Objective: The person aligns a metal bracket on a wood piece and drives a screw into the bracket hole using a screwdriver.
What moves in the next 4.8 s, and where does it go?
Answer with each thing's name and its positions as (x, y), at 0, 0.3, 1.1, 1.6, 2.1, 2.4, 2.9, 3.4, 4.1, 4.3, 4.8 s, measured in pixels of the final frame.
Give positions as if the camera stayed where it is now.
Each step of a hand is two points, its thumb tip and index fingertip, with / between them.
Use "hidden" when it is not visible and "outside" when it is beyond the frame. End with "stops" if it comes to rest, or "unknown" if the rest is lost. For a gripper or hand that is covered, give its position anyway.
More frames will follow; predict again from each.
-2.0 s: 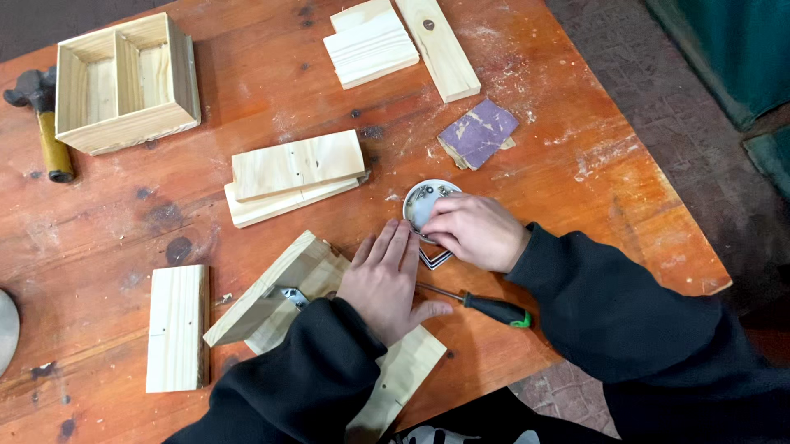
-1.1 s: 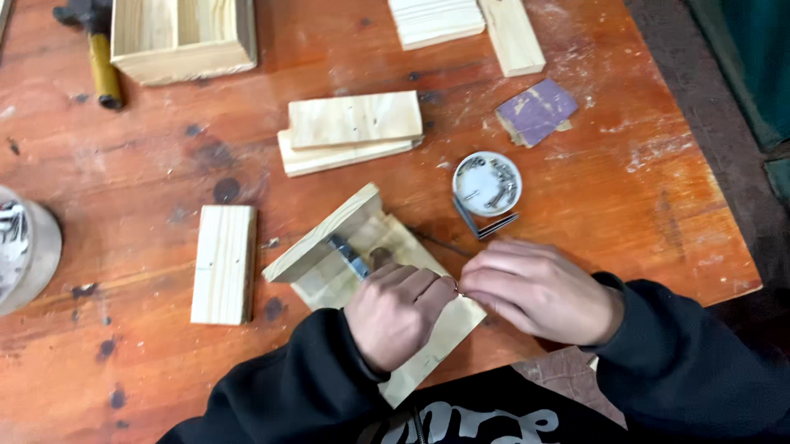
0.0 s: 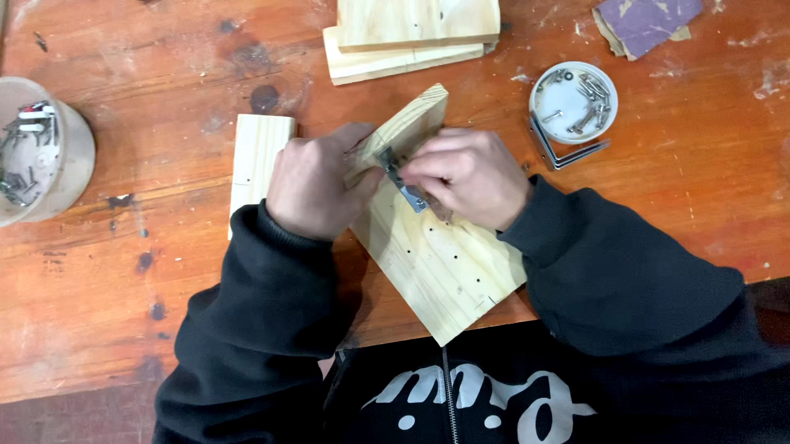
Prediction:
left hand: (376, 180)/(372, 137) (378, 173)/(374, 142) (377, 172)/(368, 145) (374, 173)/(366, 148) (376, 174)/(368, 150) (376, 173)/(366, 151) (375, 172)/(366, 150) (376, 173)/(364, 149) (377, 171)/(362, 150) (376, 173)/(364, 148) (371, 172)/(353, 151)
right hand: (409, 176)/(404, 180) (400, 175)/(402, 176) (399, 174)/(399, 174) (397, 176)/(402, 175) (398, 173)/(405, 170) (398, 175)/(405, 174) (398, 175)/(403, 175) (396, 176)/(402, 176) (396, 177)/(405, 176) (436, 188)/(444, 180) (596, 229)/(603, 208)

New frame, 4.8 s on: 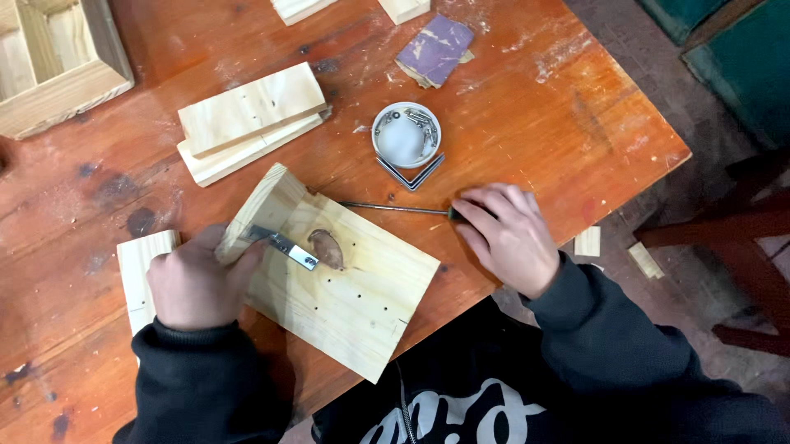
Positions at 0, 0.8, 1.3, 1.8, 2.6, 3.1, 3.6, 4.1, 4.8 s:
screwdriver with black and green handle: (438, 212) (367, 274) (361, 277) (360, 281) (361, 275) (360, 277) (355, 280) stops
left hand: (261, 248)/(236, 237) (268, 248)/(248, 226) (266, 246)/(248, 224) (264, 238)/(242, 239) (263, 244)/(245, 226) (265, 238)/(235, 249) stops
right hand: (458, 225)/(456, 207) (409, 294)/(390, 290) (395, 301)/(392, 286) (402, 299)/(390, 286) (402, 307)/(405, 284) (402, 288)/(403, 291) (395, 304)/(401, 289) (393, 314)/(391, 296) (392, 317)/(394, 299)

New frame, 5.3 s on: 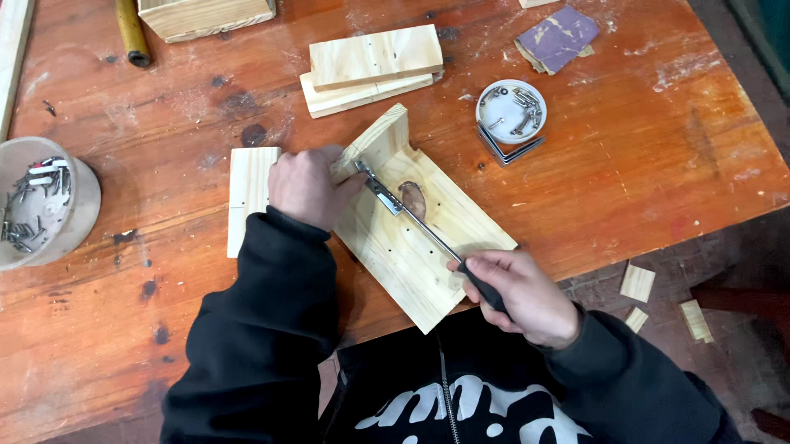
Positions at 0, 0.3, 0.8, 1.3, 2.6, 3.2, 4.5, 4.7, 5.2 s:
screwdriver with black and green handle: (436, 238) (439, 238) (435, 243) (436, 244) (436, 245) (426, 243) (431, 244) (437, 242) (520, 194)
left hand: (359, 182)/(346, 165) (360, 179)/(343, 171) (362, 176)/(338, 180) (361, 177)/(338, 178) (361, 175)/(343, 174) (362, 176)/(337, 180) (367, 176)/(340, 180) (366, 177)/(350, 174) (360, 189)/(353, 171)
right hand: (472, 262)/(454, 277) (465, 274)/(461, 251) (462, 269)/(448, 250) (454, 285)/(448, 253) (464, 284)/(448, 258) (455, 279)/(440, 257) (455, 277)/(444, 257) (461, 273)/(451, 255) (534, 224)/(533, 209)

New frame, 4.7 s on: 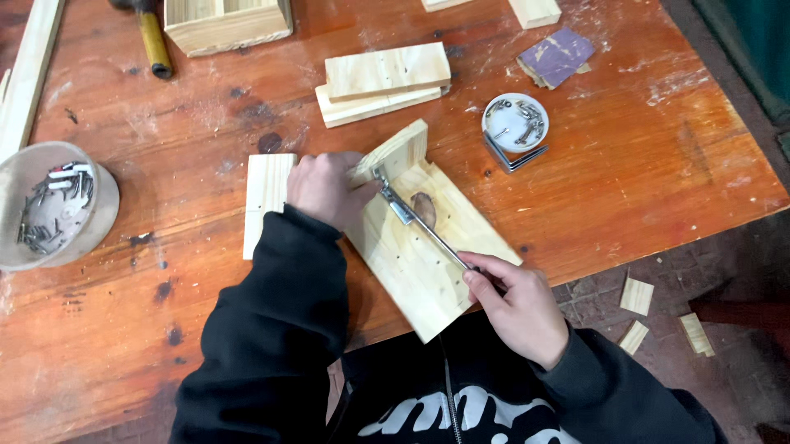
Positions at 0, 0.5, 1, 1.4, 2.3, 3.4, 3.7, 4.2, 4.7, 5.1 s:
L-shaped wooden assembly with metal bracket: (410, 227) (407, 237) (408, 237) (413, 235) (410, 235) (402, 195) (402, 195) (408, 237) stops
screwdriver with black and green handle: (446, 245) (526, 199) (491, 196) (487, 192) (480, 184) stops
small metal screw: hidden hidden hidden hidden hidden hidden (470, 170) (388, 183) (381, 179) (380, 177)
left hand: (377, 183)/(362, 180) (371, 195)/(364, 178) (373, 192)/(362, 174) (380, 188)/(377, 170) (371, 195)/(365, 171) (528, 214)/(510, 151) (465, 192)/(466, 174) (376, 190)/(371, 164) (375, 192)/(369, 171) (374, 191)/(370, 171)
right hand: (471, 274)/(460, 257) (539, 226)/(538, 212) (506, 215)/(506, 198) (442, 196)/(444, 138) (456, 206)/(453, 146) (513, 132)/(507, 129) (480, 172)/(476, 174) (396, 187)/(395, 191) (387, 184)/(385, 186) (384, 179)/(381, 182)

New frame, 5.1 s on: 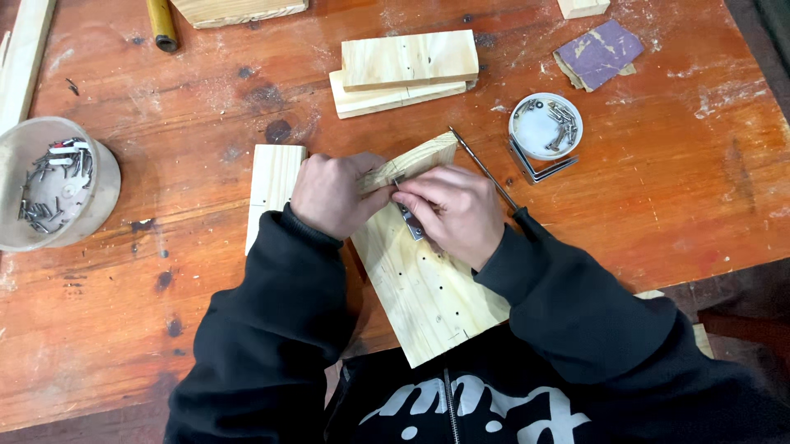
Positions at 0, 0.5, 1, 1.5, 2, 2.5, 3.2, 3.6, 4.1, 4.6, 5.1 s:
L-shaped wooden assembly with metal bracket: (418, 245) (417, 247) (419, 248) (420, 247) (414, 228) stops
screwdriver with black and green handle: (500, 190) (500, 190) (507, 197) (505, 198) (475, 245) (470, 242) stops
small metal screw: (396, 185) (402, 189) (394, 186) (394, 185) (382, 174) stops
left hand: (389, 192)/(385, 170) (392, 192)/(386, 167) (394, 192)/(387, 171) (387, 191)/(381, 172) (378, 177)/(367, 154) (378, 176)/(366, 156) (379, 176)/(368, 156) (378, 177)/(367, 156) (379, 176)/(367, 157) (377, 173)/(368, 156) (375, 174)/(374, 163)
right hand: (401, 188)/(397, 190) (402, 200)/(403, 188) (517, 239)/(516, 226) (542, 233)/(534, 207) (502, 277)/(495, 259) (497, 274)/(492, 255) (498, 275)/(497, 253) (499, 277)/(499, 257) (497, 281)/(507, 260) (499, 279)/(507, 256) (495, 284)/(500, 261)

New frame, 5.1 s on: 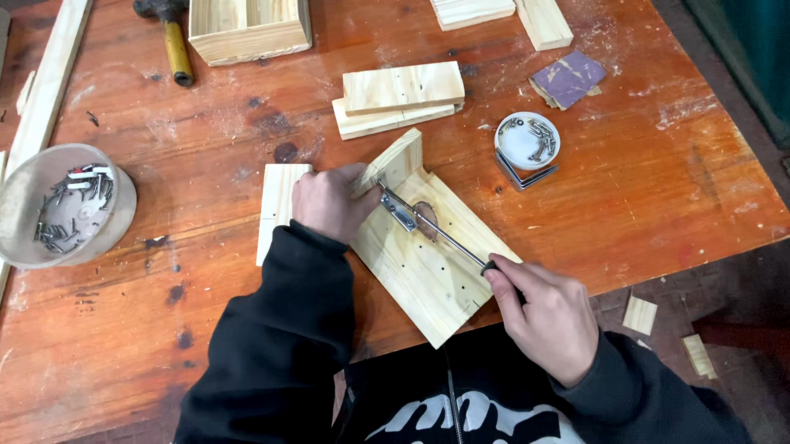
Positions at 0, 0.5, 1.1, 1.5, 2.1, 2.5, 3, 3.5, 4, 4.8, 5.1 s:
left hand: (376, 188)/(374, 178) (380, 186)/(368, 176) (382, 186)/(365, 167) (379, 184)/(369, 175) (379, 185)/(368, 175) (379, 186)/(367, 177) (379, 184)/(368, 175) (380, 185)/(367, 175) (380, 184)/(366, 184) (381, 187)/(360, 193) (382, 186)/(359, 189)
right hand: (490, 278)/(493, 259) (477, 293)/(468, 261) (486, 276)/(462, 261) (486, 279)/(480, 257) (490, 271)/(489, 253) (492, 271)/(501, 256) (486, 283)/(485, 255) (487, 277)/(470, 258) (486, 277)/(483, 262) (496, 281)/(482, 267) (493, 286)/(473, 265)

